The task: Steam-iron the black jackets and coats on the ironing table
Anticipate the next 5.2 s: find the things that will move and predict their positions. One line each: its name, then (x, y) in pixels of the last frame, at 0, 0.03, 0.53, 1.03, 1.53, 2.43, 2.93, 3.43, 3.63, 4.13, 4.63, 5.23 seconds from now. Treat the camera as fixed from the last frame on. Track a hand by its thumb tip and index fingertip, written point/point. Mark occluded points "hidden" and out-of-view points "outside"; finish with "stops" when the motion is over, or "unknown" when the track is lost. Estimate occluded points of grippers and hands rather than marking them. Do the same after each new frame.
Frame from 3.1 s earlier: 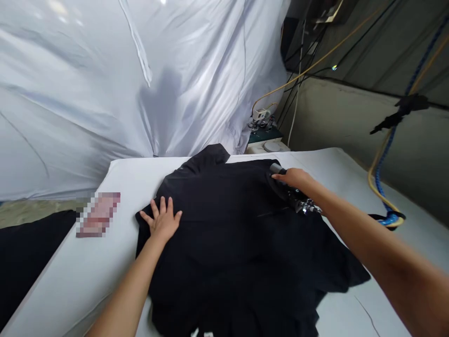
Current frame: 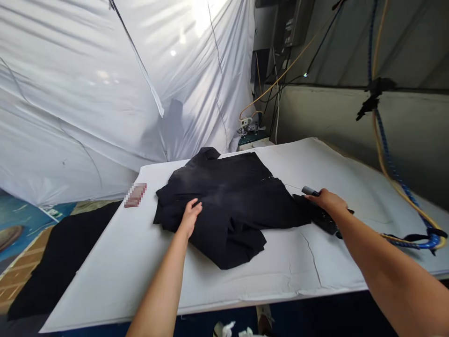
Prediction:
black zippered jacket: (224, 201) (224, 201) (222, 202) (221, 197) (226, 197) (226, 197) (213, 185) (218, 188) (220, 190) (225, 209) (226, 205) (226, 205)
left hand: (202, 207)/(199, 202) (204, 210)/(202, 203) (210, 216)/(207, 207) (187, 219)/(193, 204) (191, 218)/(192, 207) (210, 203)/(209, 203) (188, 178)/(188, 173) (188, 179)/(187, 173) (188, 180)/(187, 175) (193, 177)/(192, 173) (217, 192)/(215, 183) (235, 208)/(227, 192)
right hand: (305, 193)/(319, 195) (304, 193)/(317, 193) (250, 248)/(248, 236) unknown

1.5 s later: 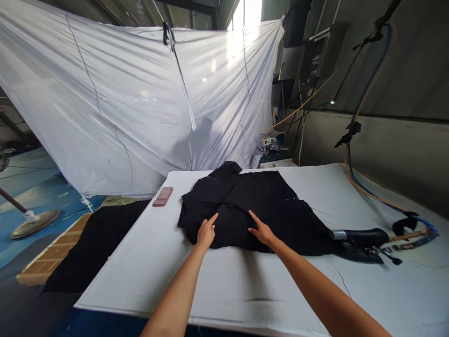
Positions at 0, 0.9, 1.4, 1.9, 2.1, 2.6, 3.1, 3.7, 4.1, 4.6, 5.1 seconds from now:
black steam iron: (358, 245) (358, 245) (358, 245) (358, 245) (358, 245) (358, 245) (358, 245) (358, 245) (358, 245) (353, 246) (358, 234)
black zippered jacket: (246, 211) (246, 211) (235, 197) (239, 202) (241, 204) (245, 224) (246, 220) stops
left hand: (213, 227)/(215, 217) (232, 215)/(230, 215) (210, 189)/(210, 183) (210, 189)/(209, 183) (209, 190)/(209, 185) (216, 187)/(215, 184) (239, 205)/(237, 196) (256, 224)/(248, 208) (260, 224)/(253, 212) (269, 234)/(258, 218) (260, 224)/(253, 214)
right hand: (251, 230)/(251, 217) (249, 199)/(251, 198) (231, 167)/(235, 168) unknown

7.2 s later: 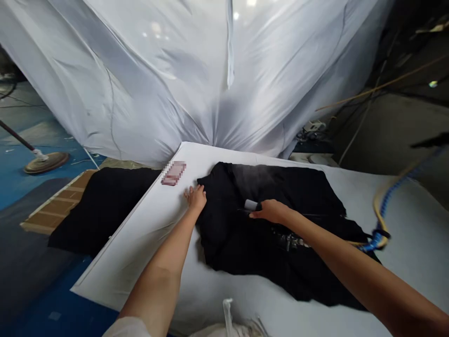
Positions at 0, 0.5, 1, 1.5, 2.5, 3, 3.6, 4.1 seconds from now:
black steam iron: (271, 225) (330, 245) outside outside stops
black zippered jacket: (270, 234) (270, 234) (270, 234) (271, 234) (261, 223) (285, 259) hidden hidden
left hand: (204, 194)/(204, 187) (232, 204)/(234, 195) (293, 262)/(292, 233) (281, 223)/(286, 213) (280, 193)/(276, 188) (343, 251)/(379, 242) unknown
right hand: (250, 217)/(261, 215) (303, 220)/(313, 222) (427, 272)/(436, 281) (312, 238)/(312, 233) (310, 268)/(330, 274) (346, 296)/(380, 279) unknown

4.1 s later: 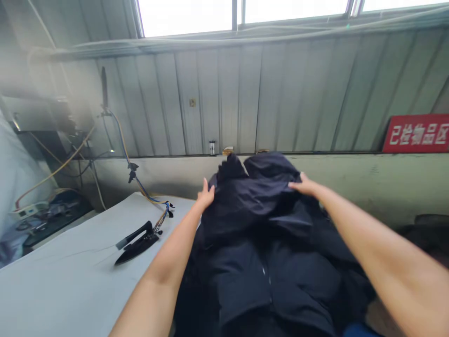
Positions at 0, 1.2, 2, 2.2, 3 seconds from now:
left hand: (213, 186)/(203, 180) (236, 211)/(231, 202) (221, 211)/(221, 206) (192, 216)/(197, 212) unknown

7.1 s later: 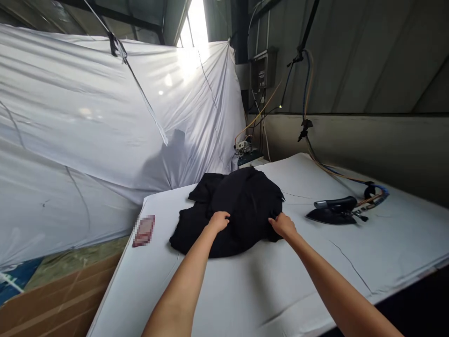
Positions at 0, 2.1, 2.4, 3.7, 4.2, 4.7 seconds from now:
black coat with shiny lining: (230, 212) (259, 213) (260, 221) (249, 199) (249, 198) (245, 206)
left hand: (228, 221)/(230, 216) (209, 240)/(212, 224) (205, 261)/(204, 233) (200, 238)/(203, 228) (206, 241)/(209, 242) (268, 223)/(273, 223)
right hand: (269, 219)/(275, 221) (324, 195)/(311, 192) (317, 197)/(305, 195) (294, 209)/(290, 206) (292, 216)/(283, 214) (307, 204)/(304, 202)

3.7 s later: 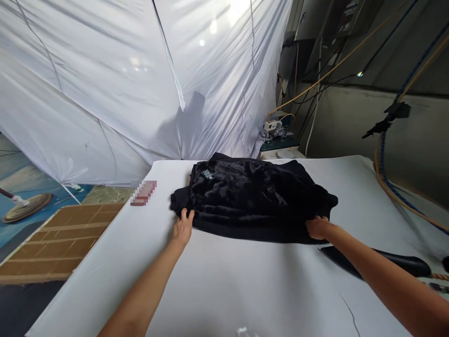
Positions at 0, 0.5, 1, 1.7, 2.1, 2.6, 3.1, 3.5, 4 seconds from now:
black steam iron: (382, 267) (382, 267) (382, 267) (417, 290) (400, 267) (391, 266) (336, 252) (320, 249) (282, 246)
black coat with shiny lining: (253, 199) (254, 198) (245, 205) (245, 205) (256, 209) (272, 209) stops
left hand: (185, 222)/(193, 212) (189, 227)/(193, 227) (264, 236)/(271, 238) (340, 267)/(332, 241) (332, 264)/(331, 267) (277, 244)/(278, 242) (230, 241)/(233, 235) (227, 239)/(225, 225) (188, 237)/(193, 232)
right hand: (309, 232)/(305, 226) (301, 240)/(290, 231) (332, 237)/(329, 229) (382, 258)/(390, 263) (370, 237)/(379, 245) (364, 250)/(366, 248) (312, 243)/(317, 239) (298, 242)/(303, 236) (260, 236)/(268, 232)

